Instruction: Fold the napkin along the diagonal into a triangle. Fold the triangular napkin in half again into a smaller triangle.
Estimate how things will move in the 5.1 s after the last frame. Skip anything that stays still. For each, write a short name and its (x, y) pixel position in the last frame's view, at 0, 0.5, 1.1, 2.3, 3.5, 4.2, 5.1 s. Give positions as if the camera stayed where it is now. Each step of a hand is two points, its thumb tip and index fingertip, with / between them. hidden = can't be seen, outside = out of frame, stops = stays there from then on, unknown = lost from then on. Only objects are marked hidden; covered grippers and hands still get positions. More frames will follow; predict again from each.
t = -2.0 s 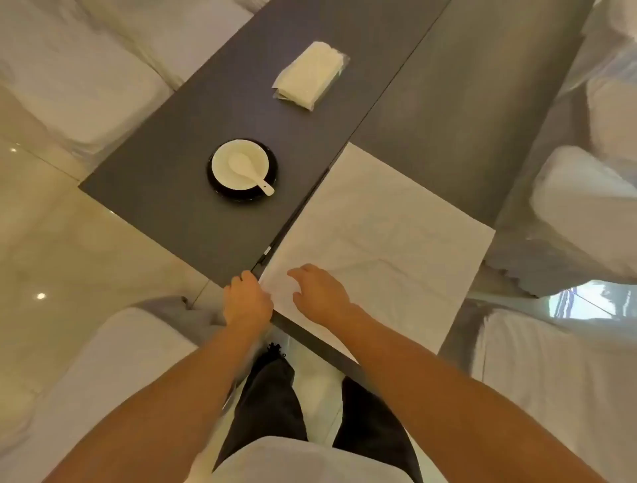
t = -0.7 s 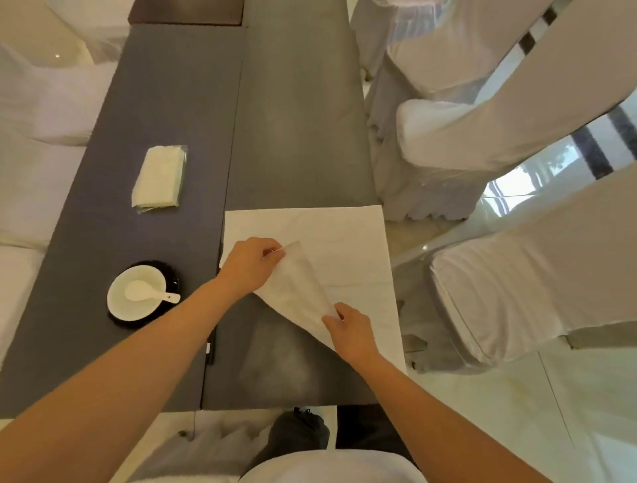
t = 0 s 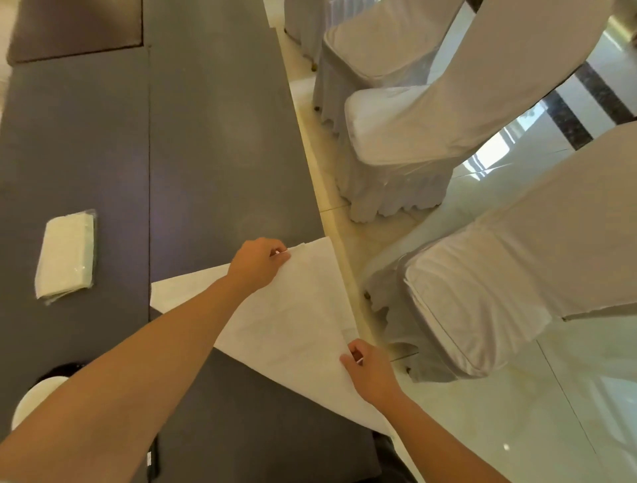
white cloth napkin: (284, 324) (295, 314) (298, 312) (285, 318) (240, 344) (235, 346) (219, 351)
left hand: (286, 251)/(286, 258) (313, 242)/(311, 247) (315, 238)/(309, 246) (154, 298)/(145, 298) (95, 324)/(93, 322) (145, 329)/(119, 308) (264, 405)/(260, 394)
right hand: (343, 352)/(347, 360) (352, 341)/(355, 349) (361, 341)/(363, 353) (387, 438)/(384, 443) (353, 449)/(357, 442) (339, 458)/(347, 447) (276, 393)/(270, 391)

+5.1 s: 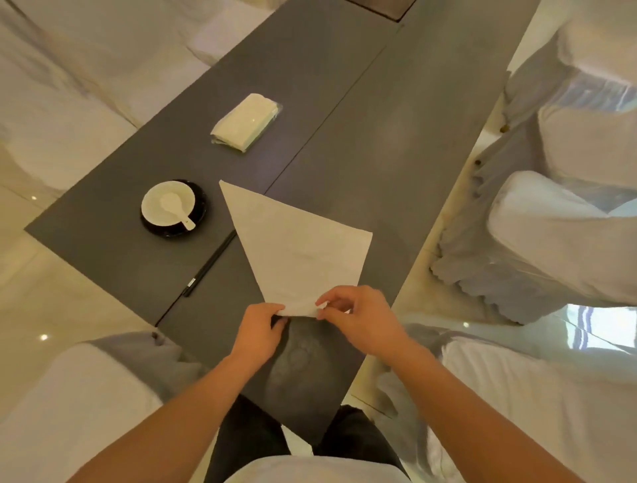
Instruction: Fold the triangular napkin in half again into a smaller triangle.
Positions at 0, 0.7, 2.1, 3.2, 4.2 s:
white cloth napkin: (297, 254) (268, 254) (281, 286) (287, 289) (288, 299)
left hand: (285, 319)/(288, 310) (281, 306)/(274, 319) (198, 294)/(192, 291) (213, 318)/(205, 311) (216, 362)/(215, 355)
right hand: (319, 310)/(316, 305) (260, 216)/(257, 222) (296, 343)/(302, 329) (331, 327)/(331, 332) (345, 339)/(339, 339)

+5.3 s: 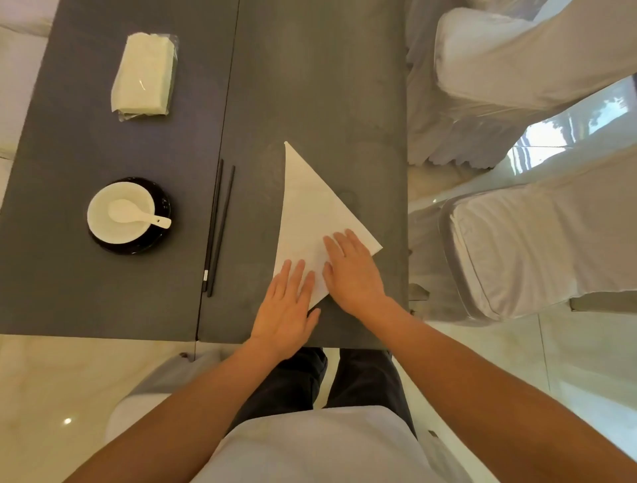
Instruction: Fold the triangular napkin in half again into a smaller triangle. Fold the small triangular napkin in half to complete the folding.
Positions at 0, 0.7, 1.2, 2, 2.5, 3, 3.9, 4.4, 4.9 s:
white cloth napkin: (314, 231) (311, 236) (312, 236) (315, 237) (317, 201) (313, 238) (319, 242) stops
left hand: (319, 307)/(310, 270) (282, 326)/(284, 315) (296, 315)/(282, 315) (318, 297)/(307, 262) (336, 263)/(323, 230) (271, 242)/(285, 244) (305, 282)/(302, 281) (297, 282)/(295, 283) (305, 290)/(298, 290)
right hand: (330, 261)/(331, 239) (323, 271)/(328, 241) (340, 258)/(343, 228) (312, 190)/(324, 180) (316, 158)/(315, 160) (324, 242)/(313, 237) (366, 222)/(360, 201) (386, 209)/(377, 205) (388, 207)/(385, 209)

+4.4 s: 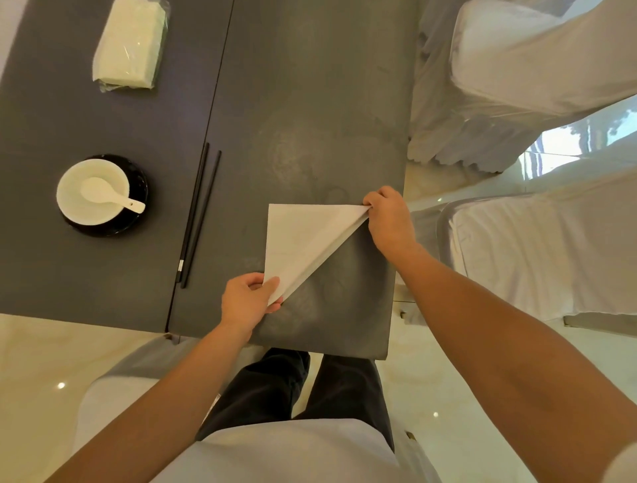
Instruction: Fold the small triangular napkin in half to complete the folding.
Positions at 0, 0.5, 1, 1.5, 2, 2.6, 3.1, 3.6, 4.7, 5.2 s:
white cloth napkin: (302, 239) (302, 241) (303, 243) (305, 241) (305, 243) (312, 234) (308, 244) (312, 248) (299, 233) (294, 235)
left hand: (275, 281)/(274, 281) (283, 290)/(275, 289) (289, 283)/(261, 257) (312, 257)/(300, 222) (303, 306)/(287, 269) (294, 244)/(288, 221) (272, 227)/(271, 219) (288, 219)/(278, 195) (298, 257)/(294, 216) (290, 259)/(275, 222)
right hand: (377, 210)/(369, 206) (379, 209)/(376, 211) (386, 205)/(379, 204) (316, 248)/(325, 217) (338, 226)/(354, 195) (348, 200)/(351, 200) (317, 286)/(311, 276) (307, 302)/(307, 282) (288, 240)/(297, 210) (279, 252)/(296, 217)

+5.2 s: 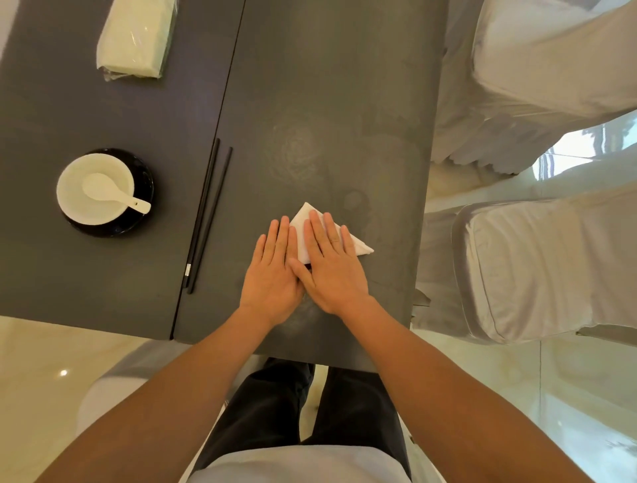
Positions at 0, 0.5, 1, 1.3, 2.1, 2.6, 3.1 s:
pair of black chopsticks: (206, 215) (206, 215) (206, 215) (206, 215) (206, 215) (208, 199) (214, 195)
left hand: (304, 266)/(289, 226) (301, 272)/(277, 232) (254, 259)/(265, 230) (251, 260)/(262, 251) (239, 248)/(243, 244) (225, 207)/(195, 186) (216, 193)/(208, 196)
right hand: (293, 259)/(311, 221) (319, 262)/(338, 225) (359, 268)/(354, 243) (356, 254)/(362, 263) (351, 249)/(354, 249) (371, 247)/(379, 230) (372, 254)/(375, 246)

